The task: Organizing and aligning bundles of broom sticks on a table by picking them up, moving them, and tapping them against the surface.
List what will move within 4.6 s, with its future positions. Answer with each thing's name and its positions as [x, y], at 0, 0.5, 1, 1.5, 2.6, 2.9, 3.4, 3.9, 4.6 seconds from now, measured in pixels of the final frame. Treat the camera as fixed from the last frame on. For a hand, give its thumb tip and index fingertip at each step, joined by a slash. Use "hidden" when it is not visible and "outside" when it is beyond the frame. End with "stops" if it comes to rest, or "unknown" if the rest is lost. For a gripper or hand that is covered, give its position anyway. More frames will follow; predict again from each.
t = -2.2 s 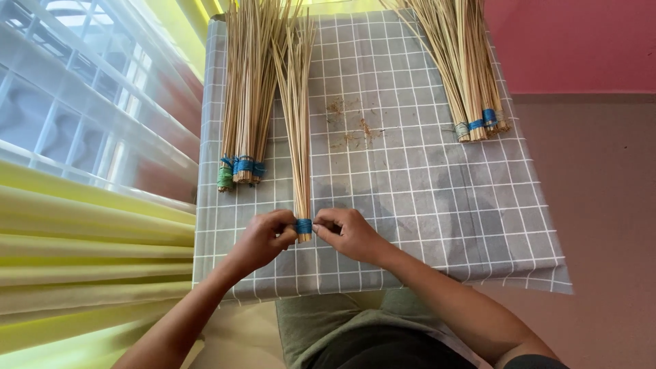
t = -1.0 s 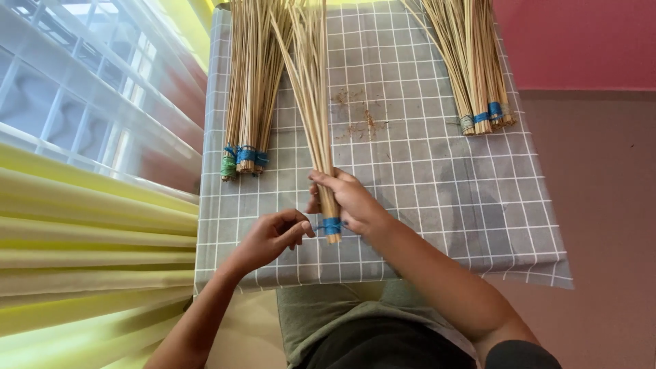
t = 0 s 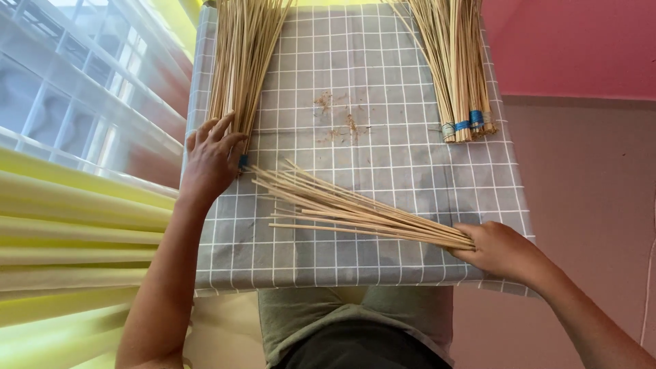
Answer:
stick bundle tied with blue string: [395, 222] [407, 216] [410, 206] [412, 209] [335, 213] [369, 180] [429, 132] [430, 111] [434, 94]
left hand: [242, 146]/[246, 141] [244, 146]/[246, 144] [242, 147]/[245, 142] [241, 134]/[242, 133] [257, 139]/[261, 134] [257, 143]/[260, 131] [286, 155]/[280, 131] [280, 151]/[279, 133] [255, 126]/[259, 115]
right hand: [449, 252]/[457, 255] [464, 247]/[467, 252] [467, 243]/[468, 245] [450, 268]/[450, 266] [334, 256]/[344, 263] [380, 240]/[388, 247] [440, 180]/[449, 178] [449, 149]/[456, 155] [471, 119]/[492, 122]

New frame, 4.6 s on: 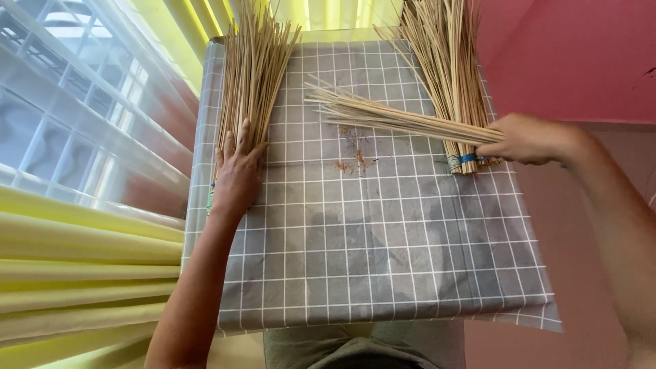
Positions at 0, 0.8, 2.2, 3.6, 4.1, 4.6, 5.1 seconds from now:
stick bundle tied with blue string: [441, 128] [421, 106] [338, 248] [442, 287] [443, 303] [496, 216] [469, 184]
left hand: [264, 159]/[268, 147] [263, 159]/[267, 147] [248, 166]/[267, 144] [252, 167]/[267, 145] [251, 167]/[267, 146] stops
right hand: [478, 152]/[499, 155] [451, 127]/[476, 133] [335, 284]/[344, 305] [445, 346]/[452, 368] [446, 356]/[444, 367] [544, 259]/[541, 246] [509, 187]/[516, 192]

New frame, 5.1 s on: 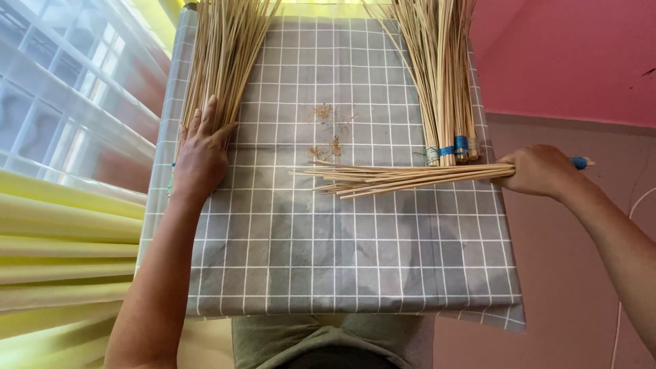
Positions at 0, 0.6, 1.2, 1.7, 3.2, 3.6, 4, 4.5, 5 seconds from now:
stick bundle tied with blue string: [451, 174] [460, 200] [451, 209] [511, 186] [260, 81] [264, 80] [263, 86] stops
left hand: [217, 147]/[237, 125] [215, 148]/[238, 126] [216, 147]/[238, 125] [236, 132]/[240, 116] [278, 94]/[246, 66] [283, 97]/[252, 60] [334, 101]/[330, 84] [424, 109]/[417, 104] [446, 101]/[418, 97]
right hand: [491, 180]/[498, 186] [515, 200]/[513, 195] [503, 215]/[506, 217] [560, 231]/[563, 227] [382, 214]/[372, 206] [448, 93]/[463, 97] [435, 99]/[462, 91] [450, 80]/[465, 87] [451, 95]/[469, 91]

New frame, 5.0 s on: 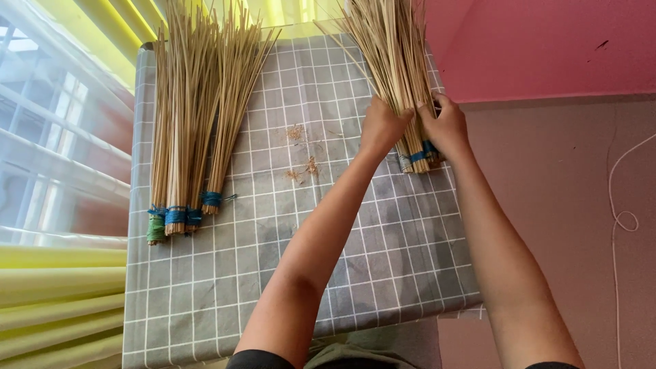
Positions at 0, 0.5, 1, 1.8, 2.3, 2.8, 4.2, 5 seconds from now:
left hand: [412, 109]/[385, 108] [400, 107]/[379, 106] [348, 118]/[344, 109] [146, 115]/[150, 106] [144, 114]/[144, 106] [233, 153]/[176, 111] [369, 120]/[377, 110] [379, 121]/[378, 101]
right hand: [416, 102]/[432, 95] [438, 93]/[442, 98] [442, 91]/[448, 91] [435, 80]/[435, 67] [438, 79]/[439, 66] [382, 120]/[427, 91] [384, 125]/[432, 94] [386, 138]/[440, 105]

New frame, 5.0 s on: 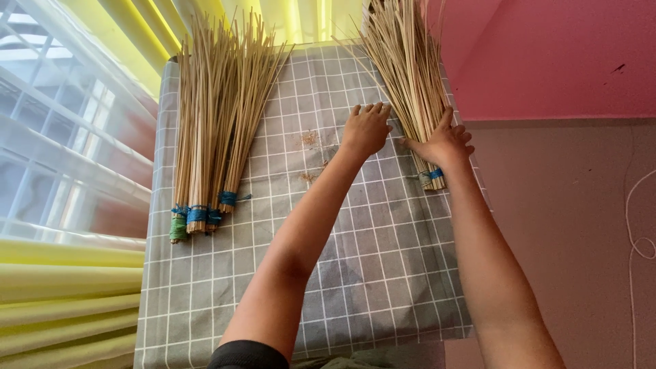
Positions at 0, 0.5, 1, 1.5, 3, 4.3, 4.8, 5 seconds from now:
stick bundle with wide blue binding: [202, 133] [202, 133] [202, 133] [202, 133] [202, 133] [195, 134] [274, 151] [315, 159]
gray checked tablecloth: [321, 179] [325, 184] [326, 187] [326, 185] [327, 191] stops
left hand: [391, 127]/[390, 108] [159, 153]/[160, 148] [161, 166]/[169, 160] [160, 148]/[159, 146] [290, 144]/[286, 127] [207, 162]/[192, 172] [278, 204]/[278, 214] [318, 240]/[310, 239]
right hand: [399, 143]/[451, 112] [475, 162]/[470, 151] [477, 171]/[471, 156] [491, 177]/[490, 161] [399, 292]/[394, 278] [341, 210]/[334, 208] [285, 173]/[264, 169] [292, 187]/[298, 186]

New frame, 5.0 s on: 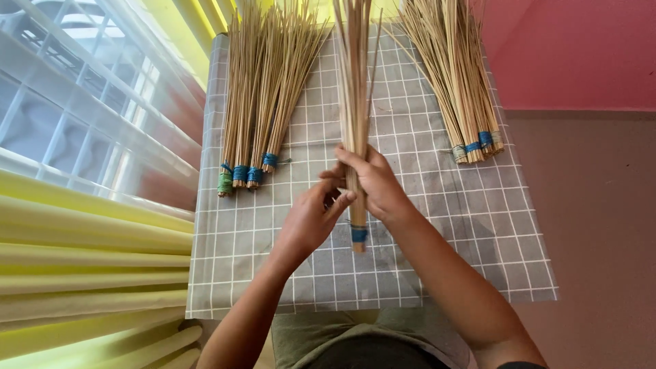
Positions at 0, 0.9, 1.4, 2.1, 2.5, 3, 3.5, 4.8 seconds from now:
stick bundle with wide blue binding: [355, 123] [422, 161] [454, 194] [455, 179] [448, 168] [464, 101] [497, 76] [477, 55]
left hand: [356, 194]/[346, 196] [334, 196]/[334, 177] [398, 297]/[392, 258] [400, 298]/[392, 259] [399, 298]/[392, 260] [327, 240]/[322, 217] [329, 247]/[327, 224] [326, 248]/[324, 223]
right hand: [333, 146]/[337, 147] [450, 225]/[459, 209] [484, 218]/[490, 215] [482, 202]/[489, 200] [478, 198]/[475, 196] [483, 124]/[478, 95] [521, 93]/[540, 73] [484, 67]/[501, 49]

